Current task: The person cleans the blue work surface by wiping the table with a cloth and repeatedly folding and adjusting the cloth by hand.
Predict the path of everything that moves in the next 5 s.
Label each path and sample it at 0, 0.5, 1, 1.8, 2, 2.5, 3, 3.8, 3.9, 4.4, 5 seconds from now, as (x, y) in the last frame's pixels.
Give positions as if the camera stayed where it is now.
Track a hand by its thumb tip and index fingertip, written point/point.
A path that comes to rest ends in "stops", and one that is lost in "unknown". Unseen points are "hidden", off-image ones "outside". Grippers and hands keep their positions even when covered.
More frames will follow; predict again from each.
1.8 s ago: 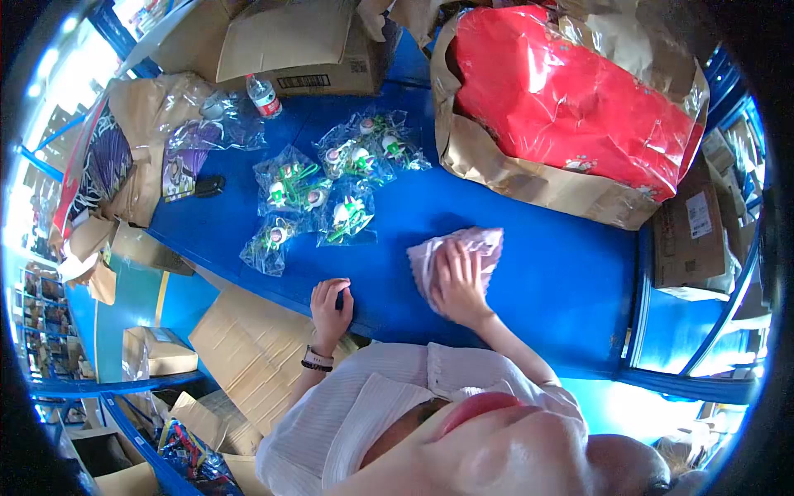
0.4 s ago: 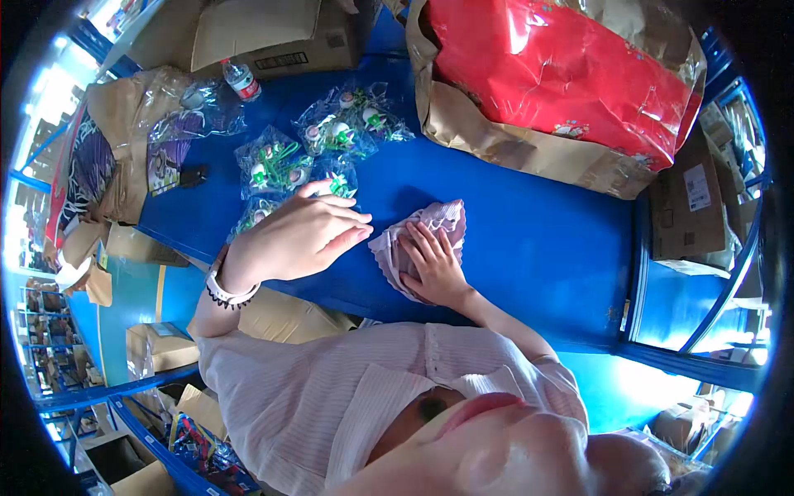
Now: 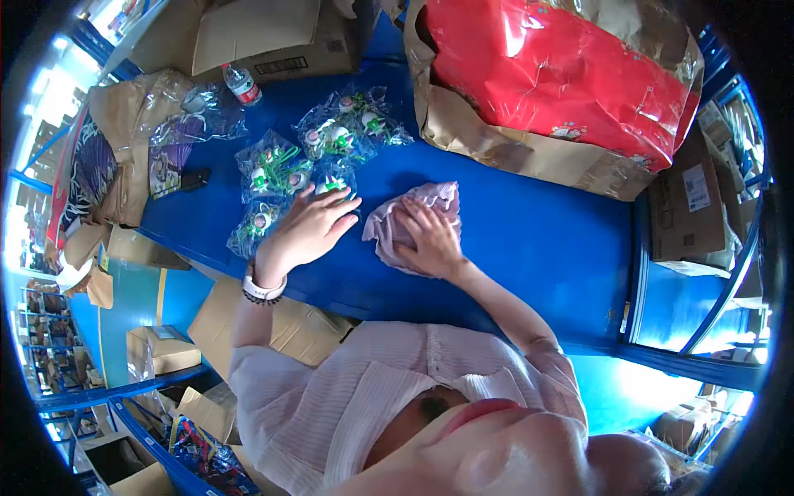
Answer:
pale pink cloth: (414, 224) (609, 230) (422, 220) (593, 217) (574, 215) (445, 223) (591, 221) (557, 206) (586, 213) (421, 252) (556, 220)
left hand: (350, 219)/(352, 206) (215, 246)/(197, 243) (227, 239)/(210, 239) (228, 237)/(213, 239) (228, 237)/(213, 239) (226, 237)/(212, 240) (228, 238)/(213, 241) stops
right hand: (401, 244)/(402, 212) (592, 229)/(608, 219) (407, 239)/(412, 207) (582, 227)/(592, 207) (554, 225)/(565, 204) (446, 240)/(445, 210) (573, 218)/(592, 205) (549, 214)/(555, 194) (571, 216)/(583, 199) (411, 280)/(405, 246) (531, 221)/(549, 201)

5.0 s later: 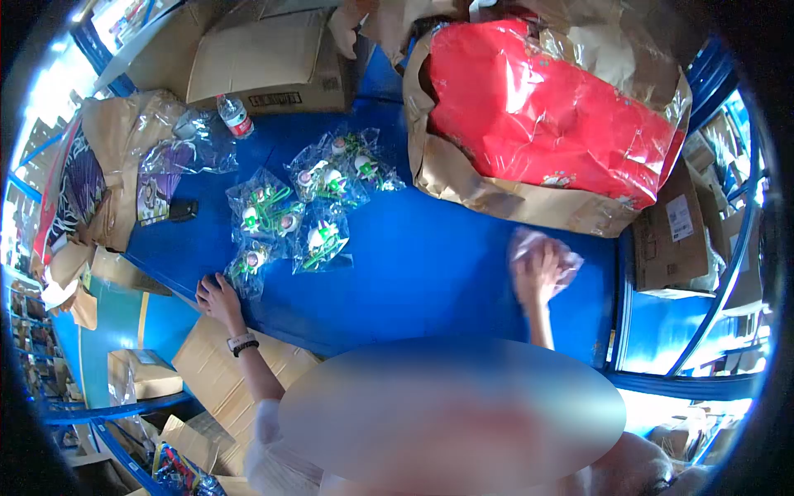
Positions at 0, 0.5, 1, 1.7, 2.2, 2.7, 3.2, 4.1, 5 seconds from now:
pale pink cloth: (542, 262) (520, 280) (415, 273) (598, 262) (443, 253) (574, 258) (596, 261) (562, 261) (431, 296)
right hand: (518, 263)/(536, 243) (518, 290)/(521, 263) (395, 295)/(395, 263) (578, 261)/(585, 249) (429, 276)/(425, 251) (562, 259)/(573, 244) (577, 249)/(593, 241) (555, 268)/(563, 253) (418, 322)/(419, 289)

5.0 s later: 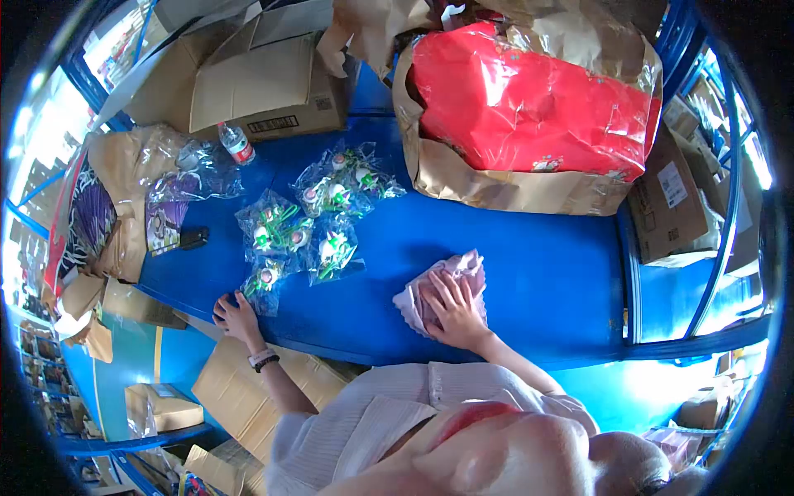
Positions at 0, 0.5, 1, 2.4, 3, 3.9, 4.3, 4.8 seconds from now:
pale pink cloth: (443, 291) (587, 234) (573, 257) (456, 269) (508, 313) (380, 307) (552, 251) (467, 278)
right hand: (433, 318)/(430, 286) (573, 235)/(584, 223) (557, 261)/(571, 244) (440, 292)/(434, 265) (505, 325)/(504, 305) (373, 326)/(364, 299) (529, 266)/(534, 250) (454, 295)/(452, 268)

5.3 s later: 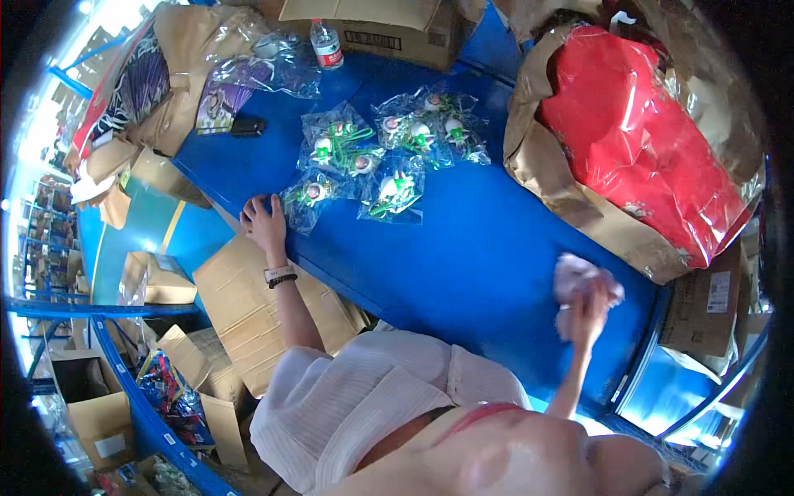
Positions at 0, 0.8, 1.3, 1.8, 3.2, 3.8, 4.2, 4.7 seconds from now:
pale pink cloth: (583, 291) (465, 273) (622, 296) (440, 280) (534, 264) (407, 279) (460, 280) (485, 259)
right hand: (575, 298)/(590, 282) (468, 288)/(469, 258) (571, 266)/(588, 256) (440, 300)/(438, 270) (513, 269)/(528, 245) (391, 308)/(382, 275) (446, 302)/(445, 268) (467, 270)/(478, 239)

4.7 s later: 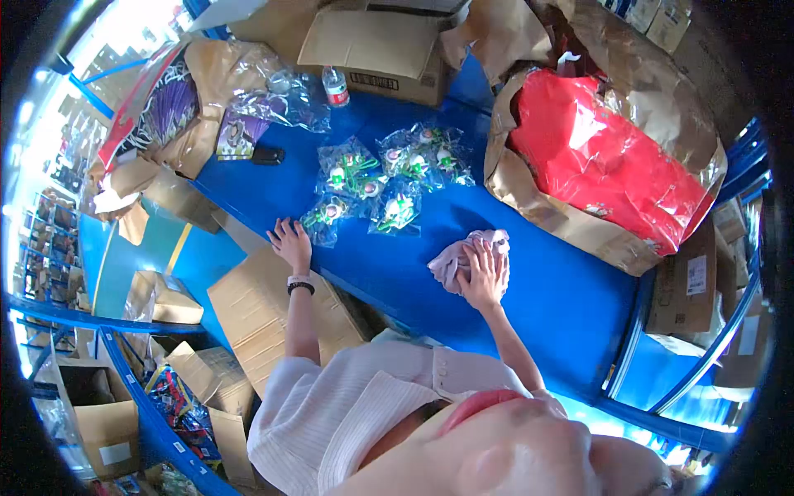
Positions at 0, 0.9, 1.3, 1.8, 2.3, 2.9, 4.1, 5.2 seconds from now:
pale pink cloth: (473, 262) (437, 285) (500, 263) (463, 272) (442, 278) (525, 254) (548, 252) (531, 254)
right hand: (459, 272)/(466, 245) (423, 307)/(420, 278) (491, 277)/(494, 250) (448, 292)/(451, 259) (433, 297)/(431, 267) (514, 261)/(527, 243) (538, 255)/(550, 241) (523, 258)/(535, 240)

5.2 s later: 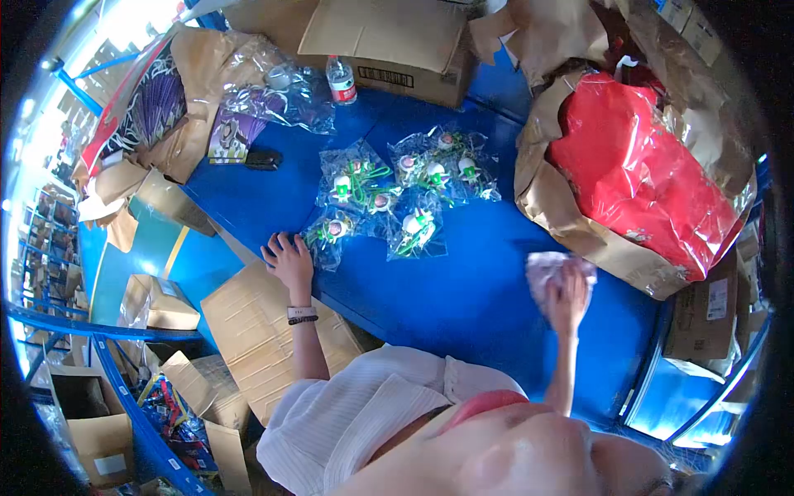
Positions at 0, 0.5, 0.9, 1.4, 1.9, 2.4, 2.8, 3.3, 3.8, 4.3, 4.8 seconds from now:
pale pink cloth: (560, 280) (535, 278) (444, 298) (537, 275) (443, 299) (467, 309) (494, 255) (473, 326) (503, 269) (508, 274) (488, 325)
left hand: (296, 239)/(284, 235) (296, 240)/(284, 235) (296, 238)/(281, 236) (295, 239)/(281, 239) (464, 302)/(477, 278) (476, 323)/(502, 299) (510, 269)/(530, 246) (472, 358)/(497, 331) (512, 279)/(538, 260) (505, 283)/(534, 269) (482, 347)/(509, 326)
right hand: (551, 284)/(565, 265) (509, 281)/(522, 260) (437, 329)/(434, 294) (530, 280)/(545, 253) (422, 325)/(422, 295) (462, 329)/(469, 303) (495, 270)/(500, 245) (461, 348)/(463, 327) (498, 280)/(508, 252) (491, 287)/(501, 266) (463, 350)/(474, 325)

